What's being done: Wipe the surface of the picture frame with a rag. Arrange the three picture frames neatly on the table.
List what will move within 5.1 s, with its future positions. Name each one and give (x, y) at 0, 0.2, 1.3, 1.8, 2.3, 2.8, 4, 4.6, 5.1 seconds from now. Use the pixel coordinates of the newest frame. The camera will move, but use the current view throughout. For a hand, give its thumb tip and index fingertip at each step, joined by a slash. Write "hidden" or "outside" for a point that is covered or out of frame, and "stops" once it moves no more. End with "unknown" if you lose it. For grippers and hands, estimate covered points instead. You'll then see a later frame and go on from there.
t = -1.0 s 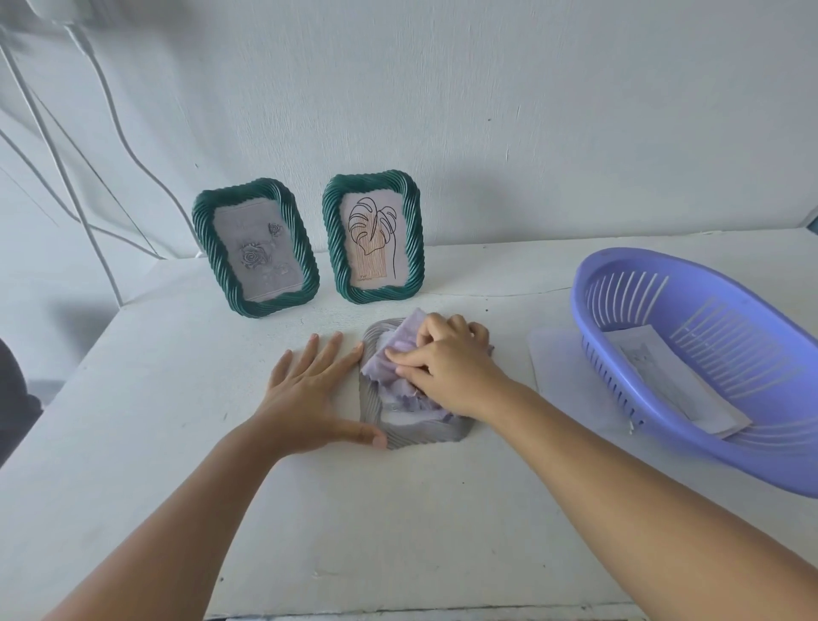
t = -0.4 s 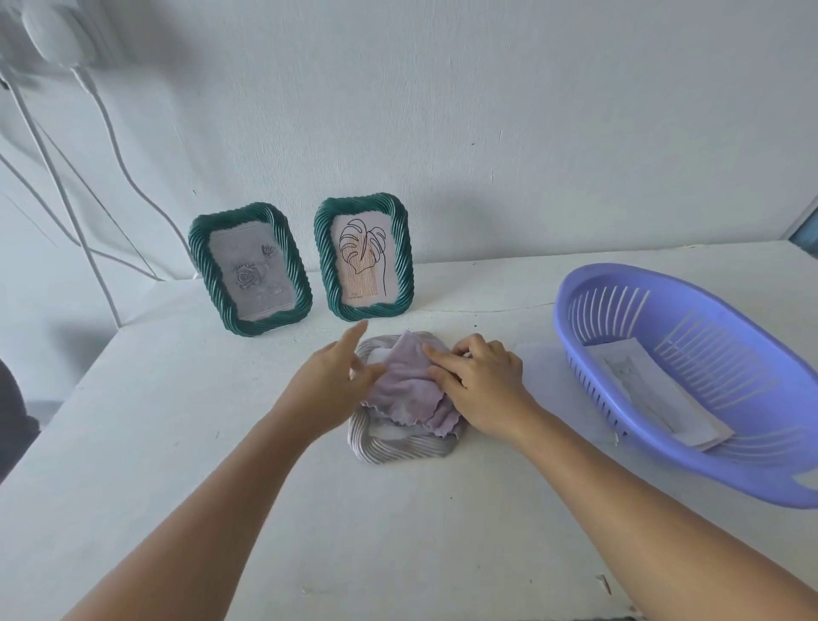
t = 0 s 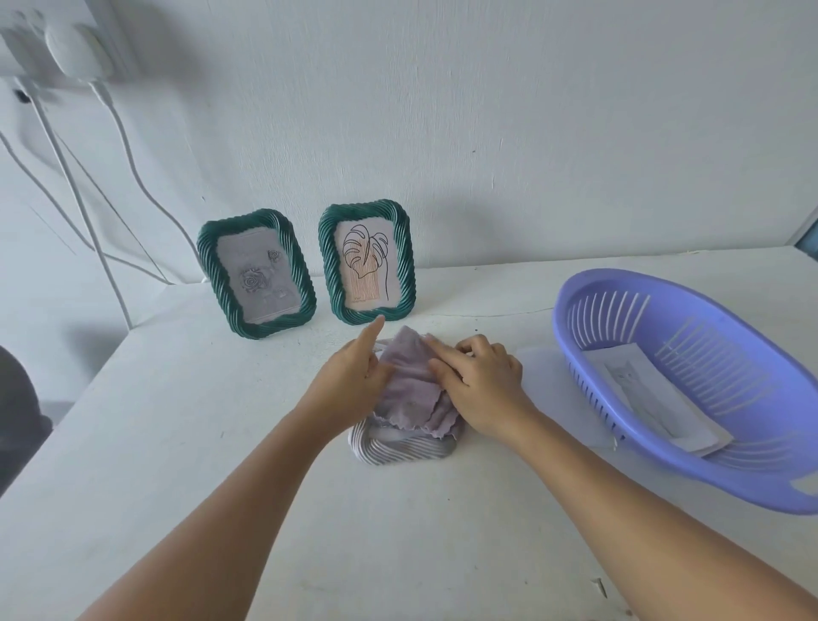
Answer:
lilac cloth rag: (412, 384) (364, 385) (238, 403) stops
grey picture frame with cat drawing: (406, 402) (406, 402) (403, 398) (398, 394) (395, 358) (395, 343) (450, 253) (492, 241) (490, 256)
left hand: (384, 357)/(376, 311) (317, 359)/(309, 309) (364, 380)/(347, 336) (361, 385)/(343, 339) (367, 361)/(331, 294) (367, 357)/(327, 279) (418, 271)/(400, 186) (452, 252)/(452, 179) (449, 267)/(446, 200)
right hand: (435, 358)/(429, 333) (433, 351)/(432, 321) (428, 376)/(449, 342) (421, 376)/(439, 330) (426, 353)/(441, 296) (425, 349)/(442, 280) (475, 271)/(519, 180) (520, 260)/(550, 183) (519, 271)/(547, 194)

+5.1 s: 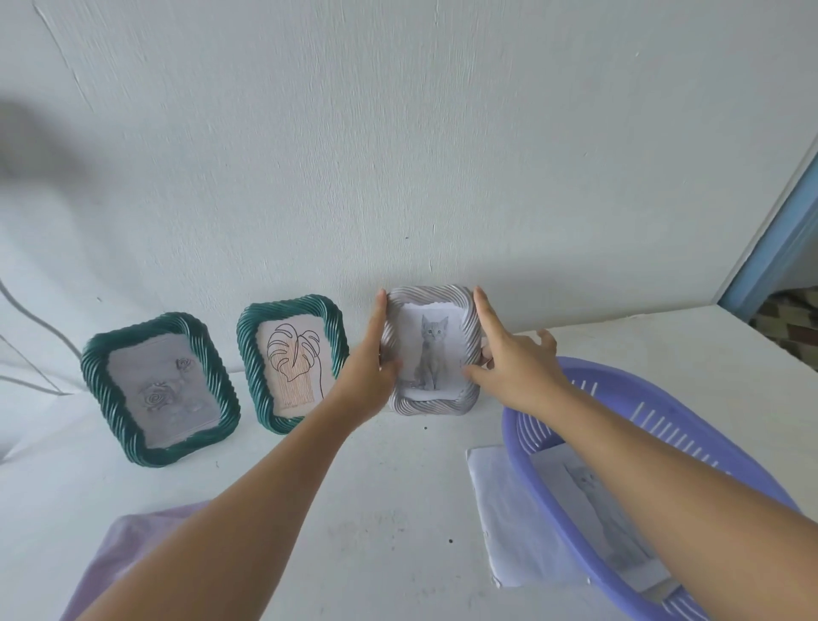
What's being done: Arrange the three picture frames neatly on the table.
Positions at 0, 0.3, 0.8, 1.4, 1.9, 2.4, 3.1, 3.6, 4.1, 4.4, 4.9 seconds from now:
stack of paper prints with rose drawing: (516, 517) (516, 517) (516, 517) (516, 517) (536, 530) (536, 527) (509, 516) (497, 453) (543, 445) (555, 469) (574, 431)
left hand: (390, 360)/(380, 291) (390, 363)/(382, 292) (396, 359)/(371, 291) (489, 485)/(447, 433) (522, 504)/(465, 458) (519, 523)/(508, 505) (487, 498)/(445, 427) (469, 456)/(441, 384) (532, 456)/(499, 390) (528, 422)/(531, 363) (520, 394)/(492, 357)
right hand: (465, 362)/(483, 283) (464, 366)/(483, 287) (461, 364)/(489, 285) (504, 483)/(526, 384) (516, 495)/(546, 401) (522, 500)/(550, 406) (528, 492)/(562, 406) (523, 428)/(535, 366) (569, 402)/(599, 339) (558, 406)/(590, 333) (598, 415)/(575, 379)

